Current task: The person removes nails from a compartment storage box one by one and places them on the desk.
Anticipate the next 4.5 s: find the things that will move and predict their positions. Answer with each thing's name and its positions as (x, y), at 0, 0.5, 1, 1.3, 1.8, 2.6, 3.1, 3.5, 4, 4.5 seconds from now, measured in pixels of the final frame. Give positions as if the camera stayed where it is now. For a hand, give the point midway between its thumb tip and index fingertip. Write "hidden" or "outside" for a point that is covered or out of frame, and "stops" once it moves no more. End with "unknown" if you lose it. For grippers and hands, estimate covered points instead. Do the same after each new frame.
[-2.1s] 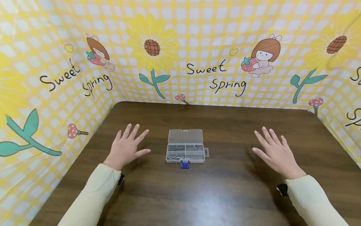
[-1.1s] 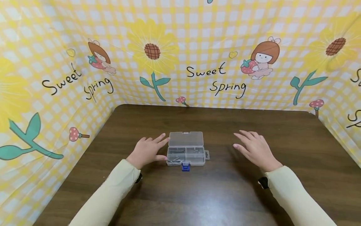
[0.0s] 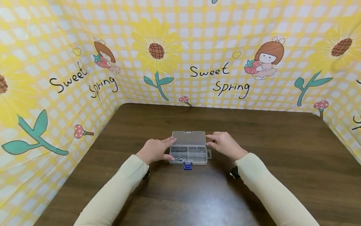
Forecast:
long silver nail: hidden hidden hidden hidden hidden hidden hidden hidden (211, 146) (224, 145)
right hand: (200, 140) (182, 146) (175, 149) (176, 151) (176, 151) (179, 150) (179, 148) (193, 145) (215, 139) (228, 139)

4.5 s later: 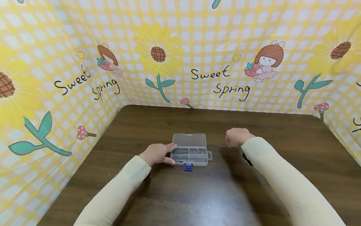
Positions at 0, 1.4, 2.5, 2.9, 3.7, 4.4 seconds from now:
long silver nail: (224, 146) (234, 147) stops
right hand: (228, 140) (232, 149) (197, 145) (183, 148) (176, 153) (178, 153)

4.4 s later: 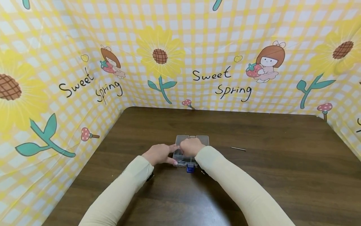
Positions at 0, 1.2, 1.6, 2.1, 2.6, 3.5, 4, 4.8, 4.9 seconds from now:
long silver nail: hidden hidden hidden (226, 147) (236, 148) (236, 153) (236, 153) hidden hidden
right hand: (180, 153) (196, 145) (207, 146) (226, 147) (234, 150) (234, 154) (234, 153) (216, 148) (212, 148)

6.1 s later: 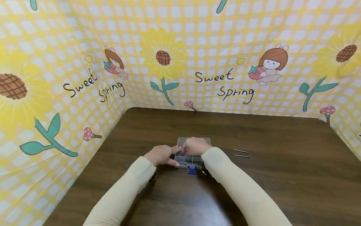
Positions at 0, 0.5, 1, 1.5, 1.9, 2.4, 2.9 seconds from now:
long silver nail: hidden hidden hidden hidden hidden (195, 155) (217, 152)
right hand: (179, 155) (180, 155) (181, 154) (182, 154) (184, 150) (197, 155) (217, 153)

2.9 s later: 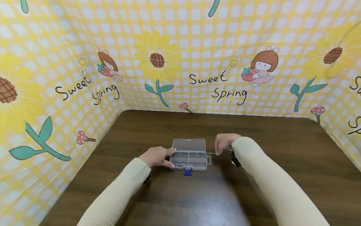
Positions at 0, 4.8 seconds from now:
long silver nail: (212, 153) (237, 160)
right hand: (211, 154) (225, 155)

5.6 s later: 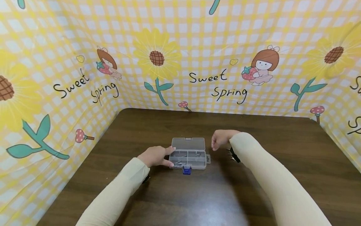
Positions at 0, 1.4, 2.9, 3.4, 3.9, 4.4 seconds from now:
long silver nail: hidden hidden hidden hidden (184, 153) (197, 152)
right hand: (208, 149) (177, 153) (177, 156) (178, 152) (187, 151) (198, 149)

